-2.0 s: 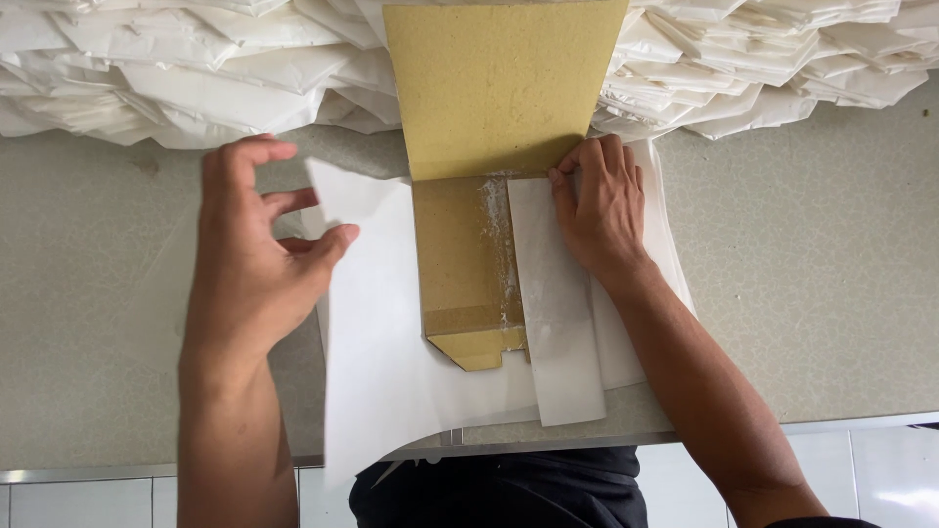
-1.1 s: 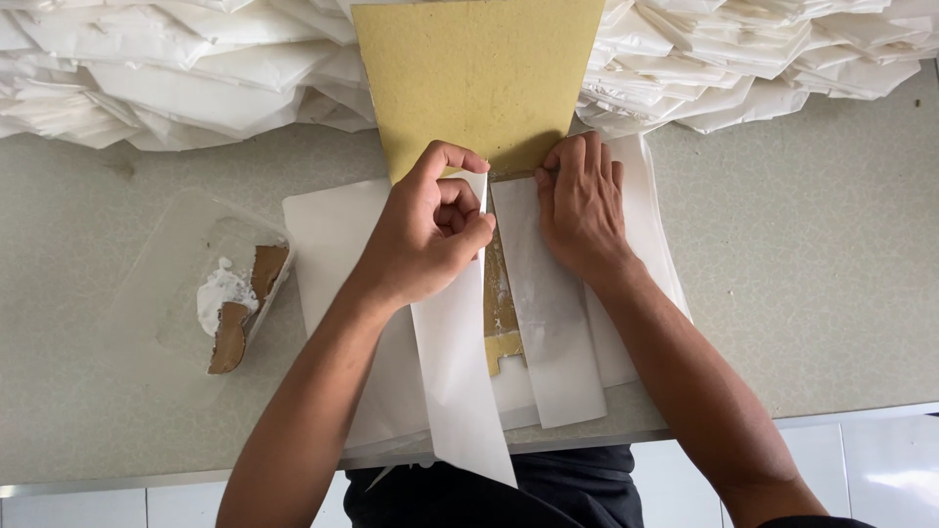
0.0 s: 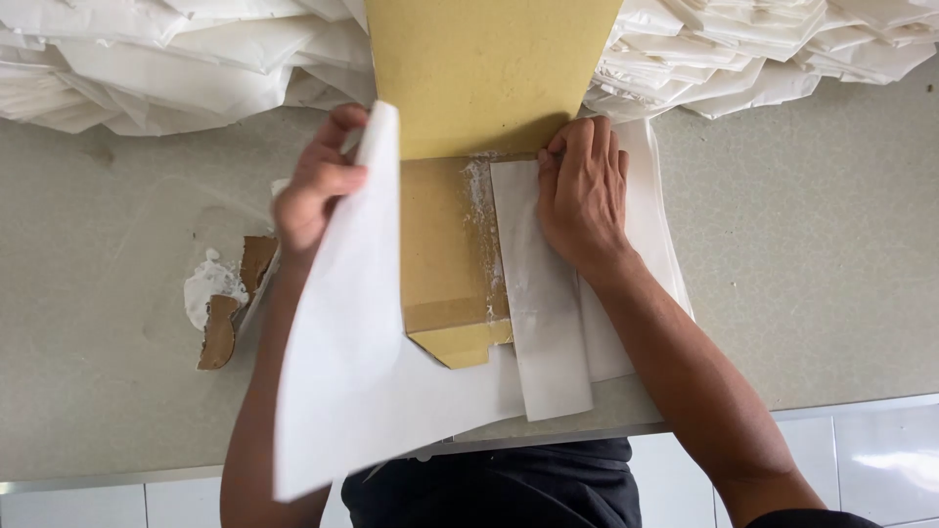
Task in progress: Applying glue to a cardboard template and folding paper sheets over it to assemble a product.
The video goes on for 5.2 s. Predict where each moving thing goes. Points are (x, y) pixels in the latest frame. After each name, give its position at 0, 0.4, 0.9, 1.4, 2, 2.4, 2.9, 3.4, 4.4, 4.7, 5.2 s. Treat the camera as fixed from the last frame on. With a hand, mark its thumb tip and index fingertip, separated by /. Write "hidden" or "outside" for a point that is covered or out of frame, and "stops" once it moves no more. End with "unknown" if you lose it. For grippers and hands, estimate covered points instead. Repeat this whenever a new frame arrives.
white paper sheet: (384, 337) (469, 374) (476, 315) (466, 377) (400, 352) (399, 353) (492, 313) (501, 314) (506, 314) stops
left hand: (358, 176)/(359, 114) (448, 198)/(435, 149) (485, 204)/(480, 161) (425, 189)/(406, 140) (299, 223)/(265, 174) (297, 213)/(267, 179) (491, 211)/(502, 182) (501, 223)/(500, 193) (503, 228)/(502, 207) (505, 220)/(496, 204) (508, 224)/(505, 211)

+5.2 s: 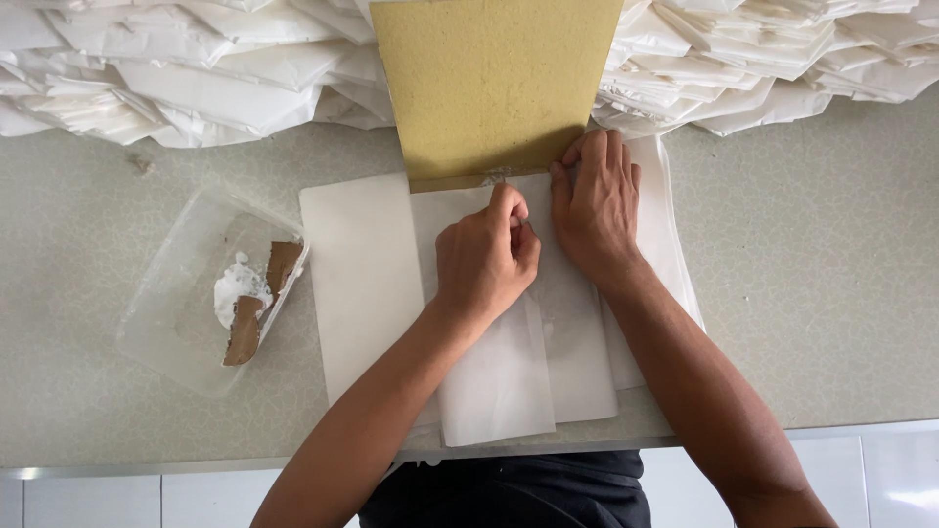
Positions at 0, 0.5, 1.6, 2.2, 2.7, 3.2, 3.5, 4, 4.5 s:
white paper sheet: (521, 320) (522, 312) (515, 301) (520, 315) (513, 309) (515, 313) stops
left hand: (520, 233)/(518, 221) (529, 273)/(528, 262) (542, 364)/(540, 307) (514, 274)/(531, 232) (476, 270)/(446, 196) (507, 437)/(462, 338) (507, 465)/(460, 420) (523, 270)/(525, 231) (447, 189)/(418, 203)
right hand: (557, 168)/(576, 165) (556, 169)/(574, 167) (561, 171)/(574, 165) (556, 171)/(576, 166) (558, 168)/(578, 165) (565, 177)/(579, 170) (565, 178)/(579, 171) (575, 160)/(587, 163) (597, 145)/(590, 175)

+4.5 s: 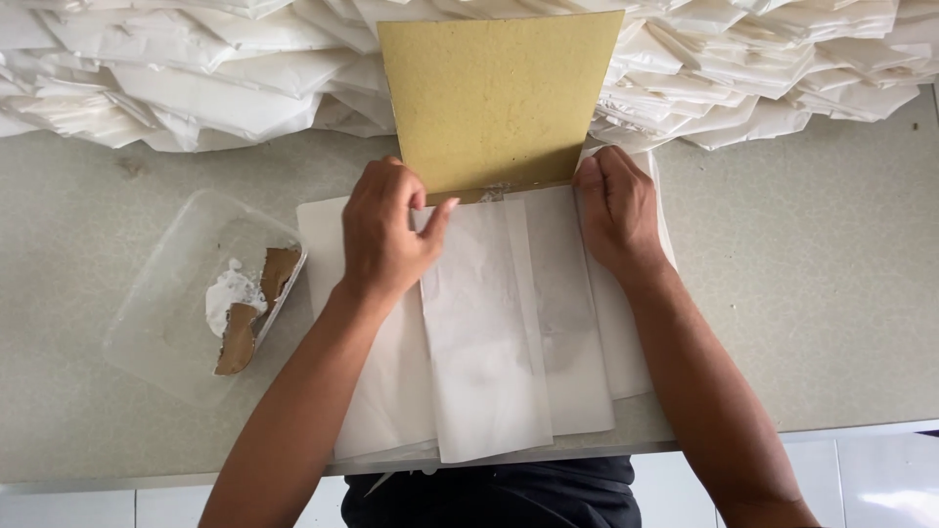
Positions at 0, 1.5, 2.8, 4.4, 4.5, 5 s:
yellow folding cardboard template: (496, 114) (513, 117) stops
white paper sheet: (514, 323) (511, 314) (524, 316) stops
left hand: (446, 197)/(418, 211) (413, 206)/(404, 208) (417, 239)/(409, 250) outside (481, 405)/(473, 406) (416, 241)/(401, 246)
right hand: (593, 156)/(585, 184) (570, 168)/(587, 171) stops

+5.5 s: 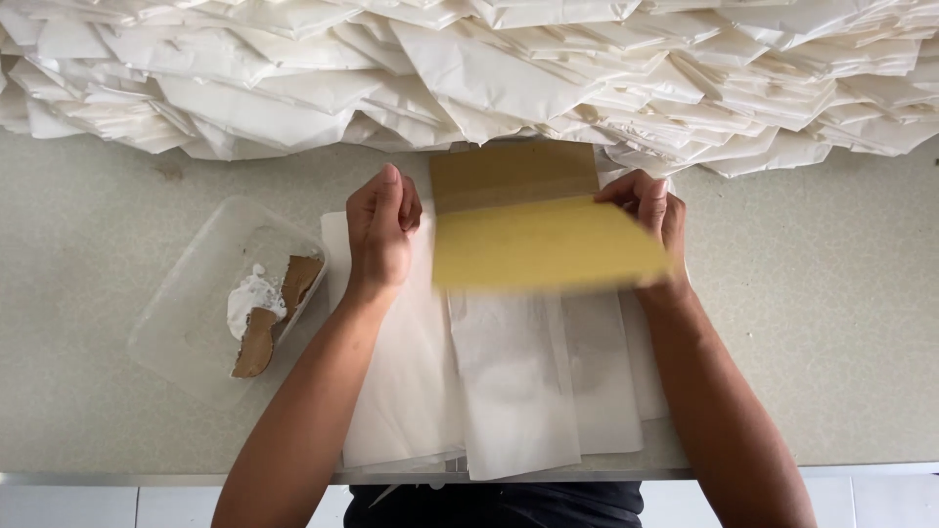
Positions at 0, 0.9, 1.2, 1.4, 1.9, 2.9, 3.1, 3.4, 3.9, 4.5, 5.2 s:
yellow folding cardboard template: (540, 229) (535, 290) (510, 296) (471, 276) (531, 363) (536, 370) (528, 391) stops
white paper sheet: (543, 367) (577, 446) (575, 467) (531, 418) (667, 232) (526, 228) (515, 248) (512, 252) (532, 245) stops
left hand: (395, 172)/(406, 217) (409, 187)/(410, 224) (368, 187)/(391, 200) (375, 196)/(413, 202) (405, 250)/(435, 281) (450, 215)/(408, 244) (424, 192)/(436, 209) (415, 188)/(424, 164) (514, 275)/(515, 272) (514, 287)/(522, 266) (514, 287)/(518, 271)
right hand: (663, 185)/(601, 210) (592, 220)/(613, 180) (575, 216)/(595, 164) (549, 207)/(564, 159) (408, 329)/(407, 306) (424, 403)/(437, 388) (426, 429)/(435, 410) (429, 428)/(438, 408) (491, 348)/(510, 353) (591, 211)/(567, 197) (529, 215)/(527, 189)

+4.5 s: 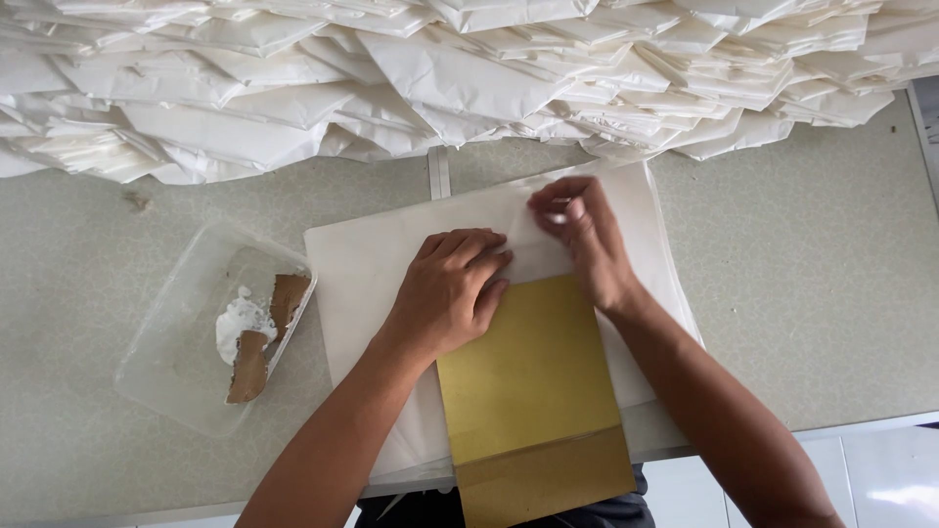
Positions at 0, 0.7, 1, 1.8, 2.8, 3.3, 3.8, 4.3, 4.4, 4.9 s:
white paper sheet: (514, 242) (514, 244) (510, 242) (503, 249) (495, 249) (491, 249) (496, 242) (493, 245) (496, 243) (500, 244)
left hand: (503, 282)/(509, 261) (503, 282)/(506, 266) (501, 279)/(506, 268) (459, 226)/(462, 217) (449, 248)/(470, 235) (463, 243)/(469, 207) stops
right hand: (572, 200)/(547, 188) (512, 209)/(507, 183) (506, 200)/(501, 188) (506, 220)/(506, 219) (486, 208)/(494, 183) (500, 213)/(497, 205) (510, 255)/(482, 249) (506, 241)/(478, 228) (509, 260)/(483, 250) (471, 240)/(458, 199)

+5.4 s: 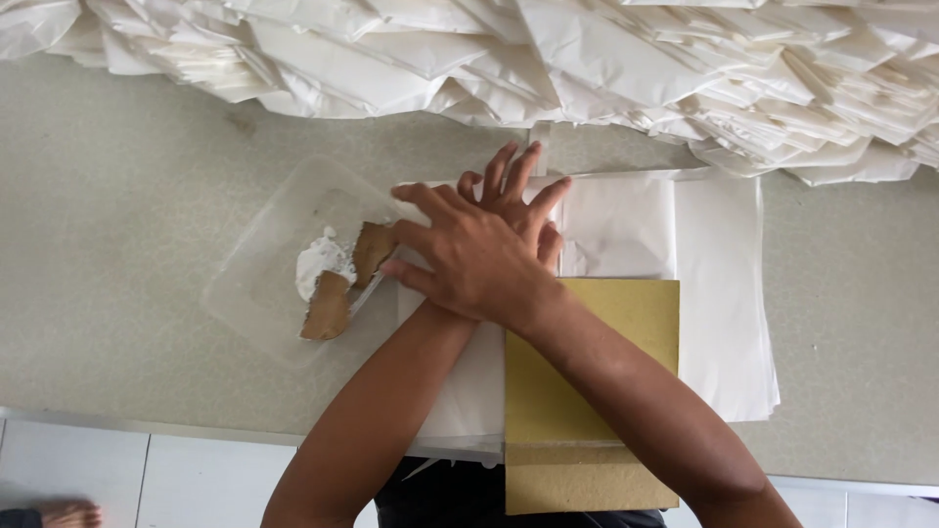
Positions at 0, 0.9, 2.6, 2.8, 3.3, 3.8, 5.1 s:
brown cardboard glue spreader: (327, 307) (324, 247) (507, 228) (622, 202) (654, 193) (622, 222) (647, 208)
left hand: (547, 235)/(563, 191) (550, 227)/(567, 183) (553, 222)/(574, 180) (549, 232)/(576, 193) (559, 242)/(583, 234) (555, 244)/(574, 234) (556, 242)/(574, 232)
right hand: (384, 271)/(396, 239) (337, 243)/(323, 238) (512, 237)/(515, 212) (619, 203)/(629, 187) (640, 198)/(662, 204) (621, 223)/(618, 236) (644, 212)/(644, 227)

